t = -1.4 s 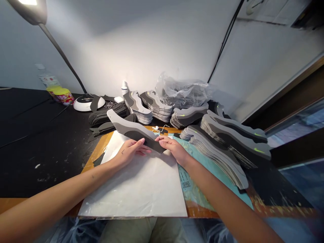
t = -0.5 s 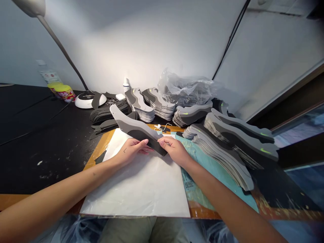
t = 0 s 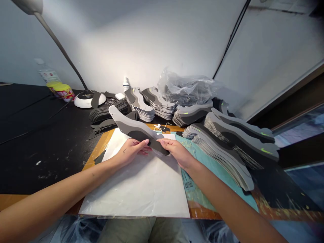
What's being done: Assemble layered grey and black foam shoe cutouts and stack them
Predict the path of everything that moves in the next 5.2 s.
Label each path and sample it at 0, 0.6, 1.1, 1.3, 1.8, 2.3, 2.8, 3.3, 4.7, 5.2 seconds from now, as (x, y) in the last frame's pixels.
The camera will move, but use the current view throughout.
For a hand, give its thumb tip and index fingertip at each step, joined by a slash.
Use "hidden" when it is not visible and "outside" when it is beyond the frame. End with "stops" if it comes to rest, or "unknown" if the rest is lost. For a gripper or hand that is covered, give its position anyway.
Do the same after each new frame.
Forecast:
grey and black layered foam cutout: (138, 130) (137, 130) (138, 131) (138, 131) (138, 130) (139, 130) (140, 128) (141, 128) (140, 127) (138, 123)
left hand: (151, 140)/(153, 148) (149, 139)/(149, 149) (149, 138)/(149, 148) (149, 139)/(149, 148) (150, 139)/(150, 148) (152, 143)/(145, 151) (154, 145)/(146, 147) (155, 146)/(146, 146) (156, 154)/(150, 141) (152, 148)/(145, 136)
right hand: (158, 140)/(152, 145) (158, 142)/(160, 149) (158, 142)/(159, 148) (158, 142)/(158, 148) (157, 143)/(159, 148) (157, 143)/(162, 150) (155, 142)/(161, 150) (155, 143)/(161, 151) (155, 144)/(162, 151) (157, 144)/(156, 142)

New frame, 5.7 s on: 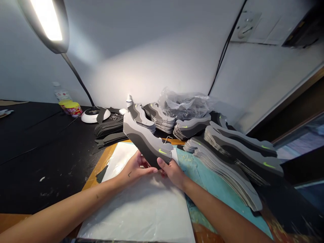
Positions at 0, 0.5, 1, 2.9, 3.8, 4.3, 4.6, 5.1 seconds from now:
grey and black layered foam cutout: (146, 141) (142, 143) (146, 142) (139, 137) (159, 141) (162, 138) (229, 109) (153, 143)
left hand: (158, 169)/(153, 154) (141, 149)/(143, 166) (137, 141)/(141, 148) (126, 135)/(132, 147) (131, 138)/(143, 140) (129, 138)/(142, 138) (121, 135)/(140, 134) (122, 135)/(145, 136)
right hand: (157, 158)/(161, 170) (161, 156)/(160, 170) (162, 156)/(168, 165) (173, 143)/(179, 128) (182, 138)/(182, 135) (176, 140)/(181, 135) (191, 137)/(187, 129) (177, 140)/(180, 133)

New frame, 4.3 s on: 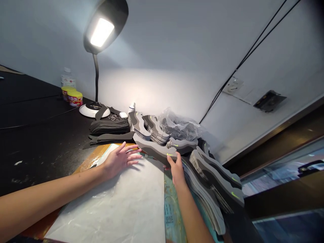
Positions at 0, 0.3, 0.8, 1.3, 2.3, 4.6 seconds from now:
grey and black layered foam cutout: (155, 150) (215, 141) (147, 152) (143, 157) (149, 155) (137, 168)
left hand: (128, 142)/(138, 146) (122, 137)/(138, 141) (122, 138)/(141, 144) (121, 137)/(139, 143) (129, 143)/(132, 142) (112, 143)/(114, 136)
right hand: (168, 155)/(172, 151) (182, 156)/(179, 148) (169, 155)/(172, 149) (164, 158)/(167, 150) (174, 153)/(173, 153) (164, 155)/(163, 158)

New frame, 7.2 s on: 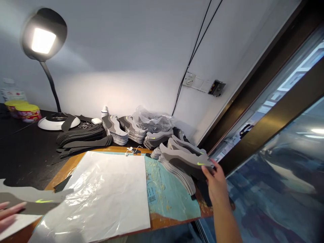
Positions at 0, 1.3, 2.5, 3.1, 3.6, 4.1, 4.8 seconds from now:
grey and black layered foam cutout: (186, 161) (189, 154) stops
grey foam cutout with green logo: hidden hidden hidden hidden (96, 171) (116, 163) (109, 174)
right hand: (204, 165)/(210, 158) (165, 172)/(167, 158) (155, 147)/(156, 145) (151, 147)/(153, 144) (130, 155)/(123, 163) (137, 165)/(135, 157) (128, 186)/(124, 171)

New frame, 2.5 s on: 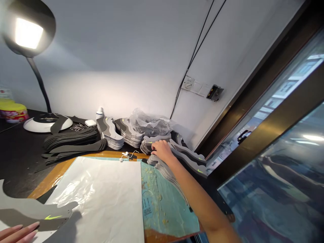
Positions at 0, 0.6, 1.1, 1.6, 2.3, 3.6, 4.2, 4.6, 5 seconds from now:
grey foam cutout with green logo: hidden hidden (84, 183) (108, 171) (100, 183) (96, 179) stops
black foam strip: hidden hidden hidden (79, 149) (87, 148) (106, 182) (103, 184) stops
right hand: (151, 152)/(152, 150) (148, 152)/(150, 149) (124, 162)/(116, 171) (131, 173)/(130, 164) (121, 198)/(117, 179) (131, 173)/(128, 170) (130, 177)/(128, 175) stops

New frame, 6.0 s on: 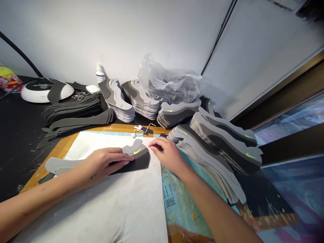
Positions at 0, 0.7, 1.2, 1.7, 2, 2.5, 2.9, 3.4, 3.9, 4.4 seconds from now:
black foam strip: (109, 169) (108, 169) (108, 172) (105, 171) (105, 173) (104, 176) stops
left hand: (125, 161)/(134, 160) (125, 161)/(133, 160) (119, 168)/(127, 170) (118, 164)/(126, 165) (118, 167)/(126, 167) (117, 171)/(127, 171) (118, 172)/(127, 172) (118, 171)/(127, 171) (117, 173)/(126, 172) (117, 175)/(126, 171)
right hand: (152, 147)/(148, 149) (149, 149)/(145, 150) (144, 158)/(141, 157) (138, 169)/(143, 167) (140, 164)/(143, 169) (139, 167)/(143, 171) (139, 169)/(143, 172) (139, 168)/(142, 168) (140, 166)/(142, 169) (138, 170)/(140, 171)

